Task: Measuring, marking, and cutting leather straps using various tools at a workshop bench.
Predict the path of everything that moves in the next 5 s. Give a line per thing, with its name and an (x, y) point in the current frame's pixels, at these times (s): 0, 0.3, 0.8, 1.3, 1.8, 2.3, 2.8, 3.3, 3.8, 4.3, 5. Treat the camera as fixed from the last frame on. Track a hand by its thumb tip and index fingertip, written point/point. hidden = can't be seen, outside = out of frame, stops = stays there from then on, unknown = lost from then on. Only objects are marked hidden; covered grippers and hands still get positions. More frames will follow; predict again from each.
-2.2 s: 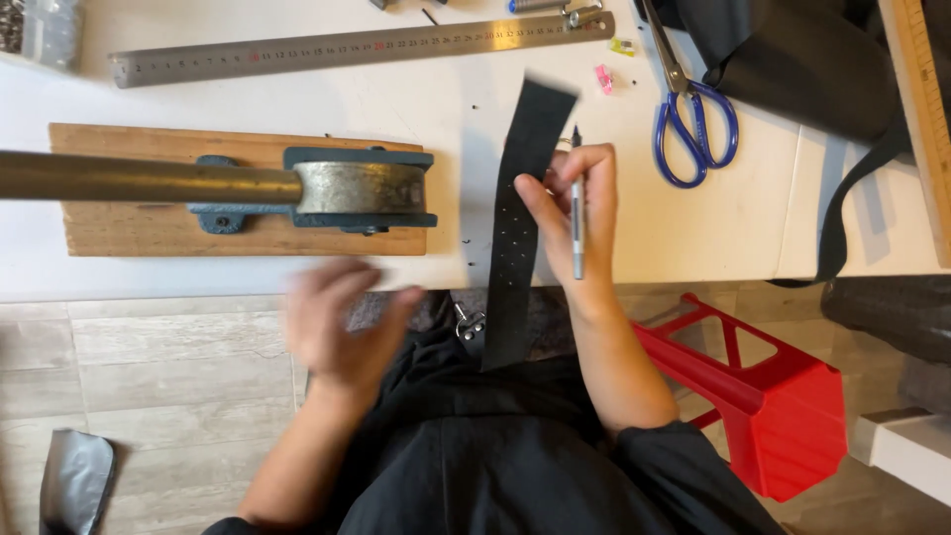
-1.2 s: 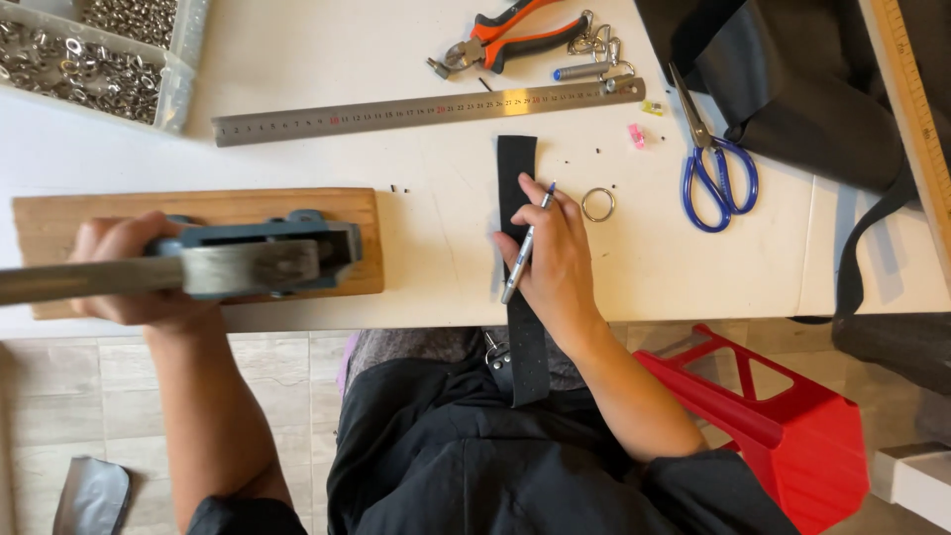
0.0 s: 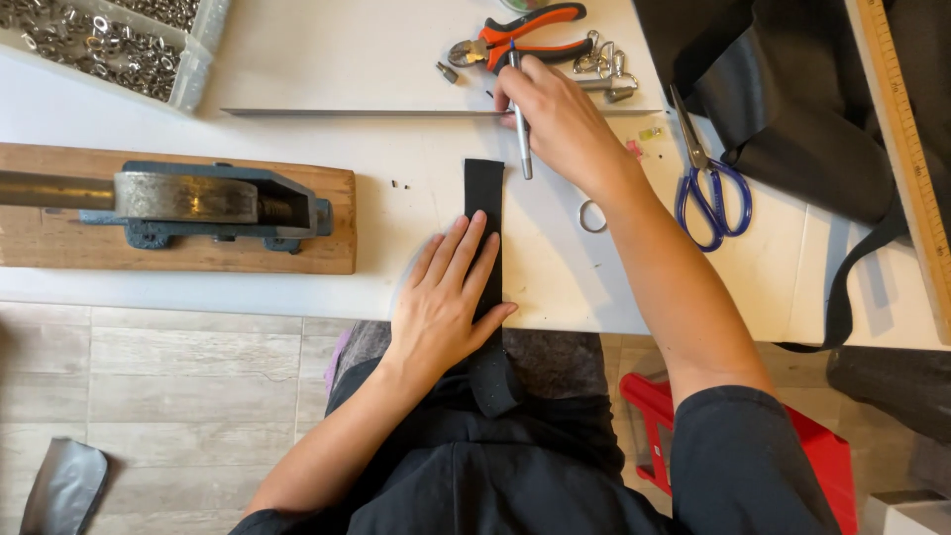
black leather strap: (487, 282) (492, 285) (498, 280) (495, 289) (501, 288) (500, 289) (500, 290) (501, 289) (501, 288) (502, 288) (505, 303)
silver marker pen: (520, 116) (585, 110) (710, 318) (707, 291) (682, 305) stops
steel ruler: (443, 111) (522, 84) (641, 296) (636, 287) stops
left hand: (514, 302)/(495, 236) (517, 307)/(498, 241) (513, 336)/(507, 294) (512, 317)/(504, 301) (510, 316)/(507, 301) (511, 315)/(507, 301) (511, 315)/(507, 302) (508, 316)/(506, 302) (508, 316)/(505, 303) (510, 315)/(508, 302) (512, 320)/(511, 295)
right hand: (504, 123)/(505, 103) (559, 83)/(565, 85) (677, 293)/(697, 291) (665, 273)/(694, 272) (631, 293)/(661, 294) stops

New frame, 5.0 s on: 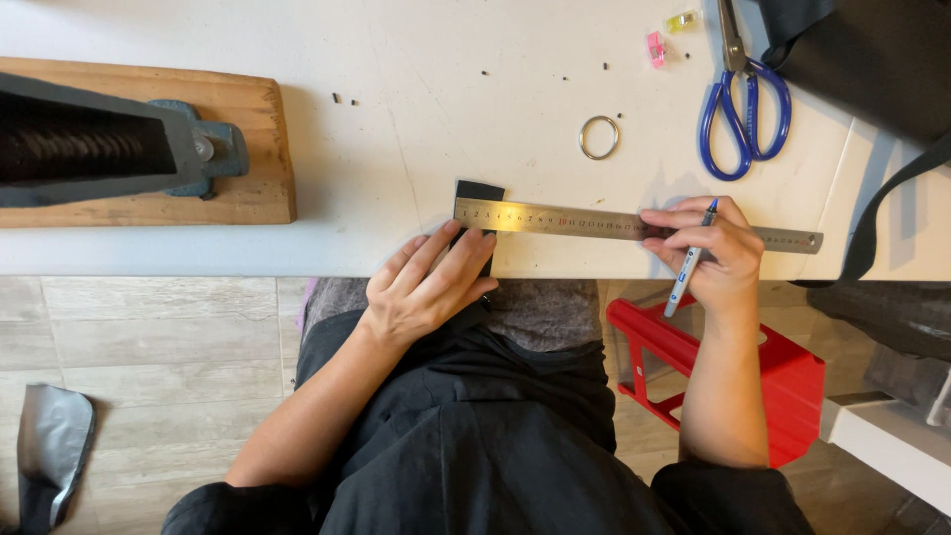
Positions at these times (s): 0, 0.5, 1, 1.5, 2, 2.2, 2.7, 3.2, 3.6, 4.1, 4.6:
silver marker pen: (691, 259) (683, 234) (557, 190) (553, 193) (551, 195) (550, 194) (579, 180) (564, 197) (566, 195) (563, 201) (581, 198)
right hand: (640, 234)/(664, 244) (670, 220)/(609, 206) (492, 195)/(497, 185) (489, 194)/(495, 189) (490, 191)/(494, 185) (491, 189)/(494, 183) (508, 191)/(515, 181) (501, 197)/(509, 191) (503, 194)/(510, 186) (503, 196)/(507, 189) (516, 200)/(523, 194)

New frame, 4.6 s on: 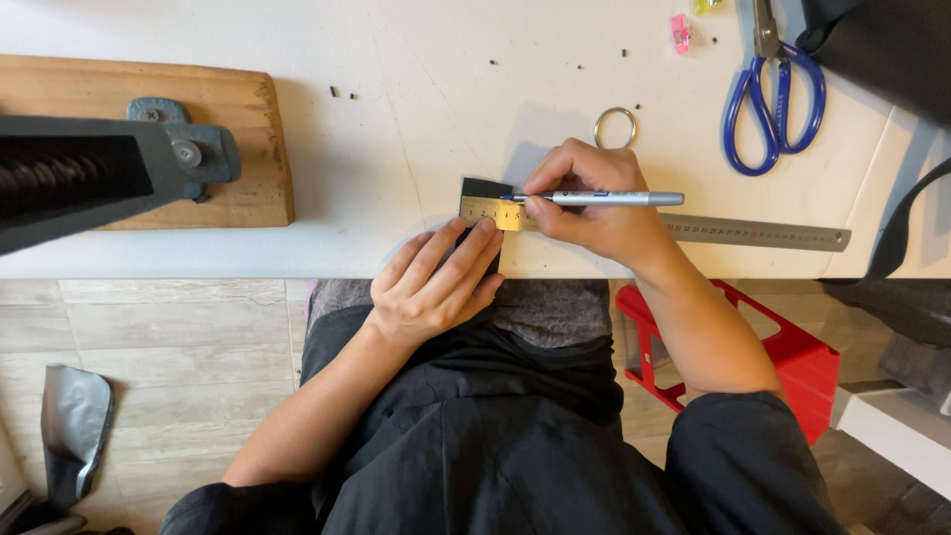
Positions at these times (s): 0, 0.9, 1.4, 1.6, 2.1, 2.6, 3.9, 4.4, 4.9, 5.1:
black leather strap: (489, 262) (490, 263) (490, 263) (491, 264) (482, 242) (482, 253) stops
silver marker pen: (594, 198) (590, 201) (590, 201) (619, 200) (643, 243) (644, 263) stops
left hand: (498, 274)/(500, 235) (500, 276)/(501, 236) (500, 275)/(501, 235) (500, 276)/(501, 237) (495, 273)/(500, 261) stops
right hand: (526, 199)/(532, 193) (523, 197)/(531, 190) (524, 199)/(532, 193) (553, 195)/(551, 179) (576, 235)/(592, 208) (579, 244)/(595, 239) stops

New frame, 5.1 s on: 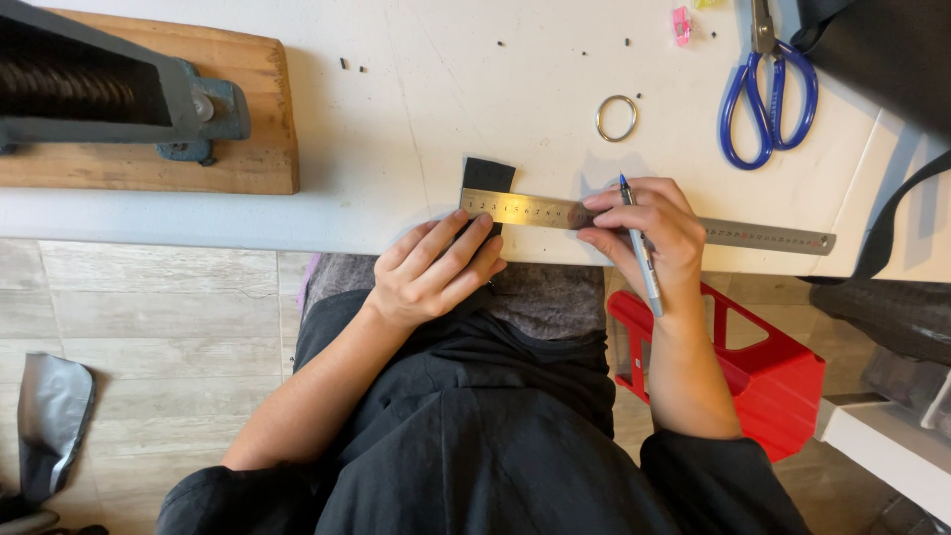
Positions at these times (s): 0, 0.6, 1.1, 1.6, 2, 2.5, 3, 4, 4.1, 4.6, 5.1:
silver marker pen: (640, 245) (561, 192) (561, 194) (560, 193) (572, 182) (572, 196) (573, 196) (586, 196) (586, 196) (600, 193) (692, 236)
left hand: (499, 251)/(502, 241) (496, 251)/(497, 241) (495, 249)/(494, 243) (497, 250)/(496, 243) (497, 249)/(497, 242) (495, 252)/(497, 243) (498, 252)/(498, 243) (497, 250)/(498, 241) (497, 250)/(498, 241) (500, 251)/(498, 242) (484, 268)/(488, 248)
right hand: (576, 224)/(595, 220) (498, 185)/(489, 187) (497, 189)/(504, 181) (496, 188)/(504, 182) (505, 185)/(512, 176) (509, 196)/(517, 186) (513, 191)/(519, 182) (523, 194)/(530, 185) (523, 191)/(530, 182) (536, 195)/(542, 185) (625, 238)/(663, 195)

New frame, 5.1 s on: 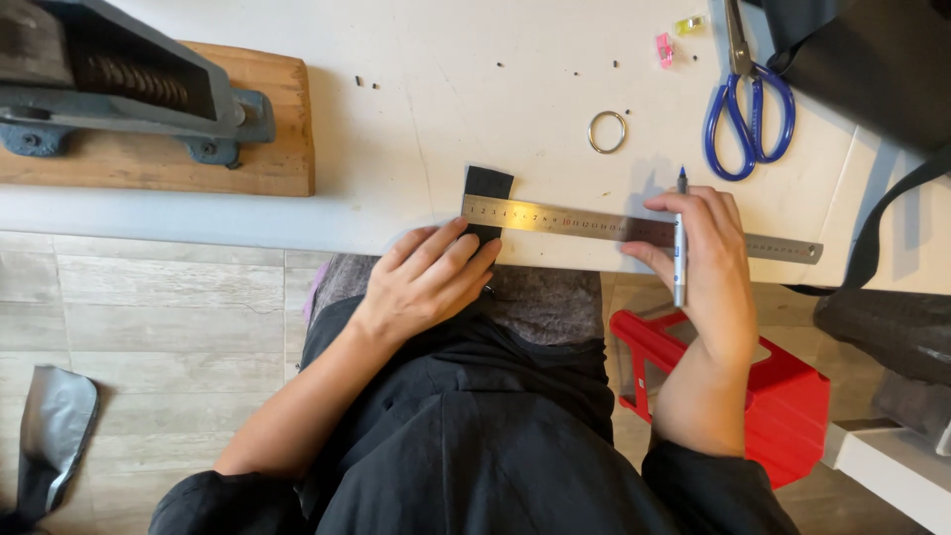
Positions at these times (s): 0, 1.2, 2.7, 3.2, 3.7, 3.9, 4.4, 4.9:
black leather strap: (484, 235) (473, 253) (468, 211) (485, 215) (487, 231) (488, 220) stops
silver marker pen: (681, 238) (779, 308) (558, 328) (666, 298) (645, 238) (641, 231) (637, 227) (725, 250)
steel ruler: (642, 230) (819, 113) (530, 277) (632, 247) (642, 214) (632, 203) (622, 201) (679, 207)
left hand: (486, 267)/(489, 248) (488, 232)/(489, 209) (500, 236)/(477, 195) (490, 236)/(476, 225) (495, 238)/(472, 228) (498, 236)/(480, 229) (493, 232)/(494, 221) (479, 261)/(500, 234)
right hand: (618, 241)/(652, 200) (763, 270)/(785, 241) (526, 306)/(537, 267) (626, 269)/(644, 238) (609, 217)/(604, 209) (604, 207)/(601, 199) (597, 208)/(594, 196) (709, 213)/(701, 194)

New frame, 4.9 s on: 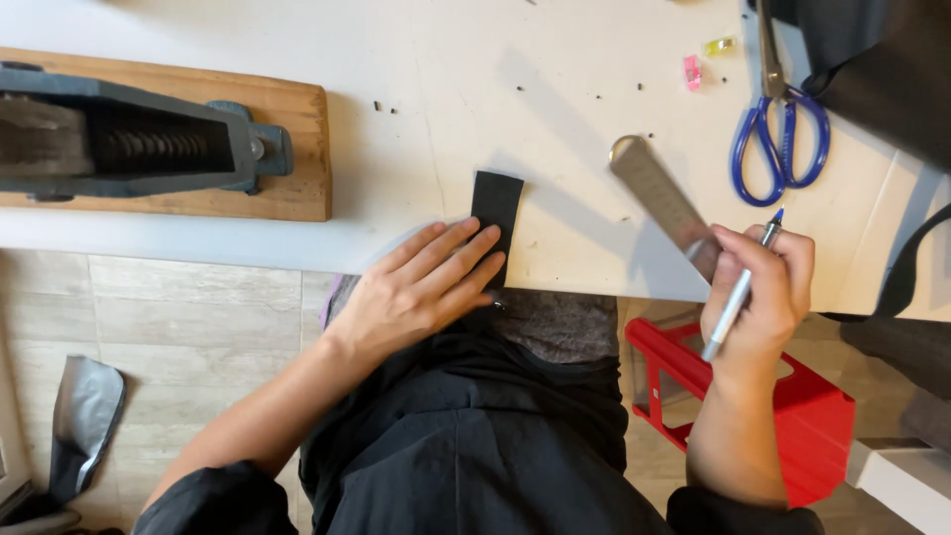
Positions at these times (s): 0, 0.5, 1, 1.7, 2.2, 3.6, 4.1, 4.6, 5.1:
black leather strap: (492, 245) (502, 237) (497, 229) (490, 226) (490, 223) (489, 226) (491, 228) (486, 266) (483, 279)
silver marker pen: (743, 285) (615, 265) (611, 247) (611, 243) (610, 246) (612, 194) (561, 110) (574, 100) (574, 100)
steel ruler: (695, 238) (623, 249) (624, 231) (621, 227) (617, 227) (608, 227) (614, 235) (623, 255) (634, 214)
left hand: (488, 288)/(510, 262) (507, 274)/(511, 258) (508, 258)/(517, 235) (509, 258)/(518, 233) (509, 257)/(515, 232) (502, 252)/(510, 234) (503, 269)/(512, 245) (492, 280)/(452, 273) (471, 276)/(458, 253)
right hand: (727, 246)/(719, 225) (570, 243)/(585, 215) (569, 225)/(579, 200) (572, 223)/(579, 200) (569, 224)/(577, 201) (557, 196)/(564, 188) (553, 140)/(599, 151) (567, 195)/(601, 184) (591, 194)/(606, 181)

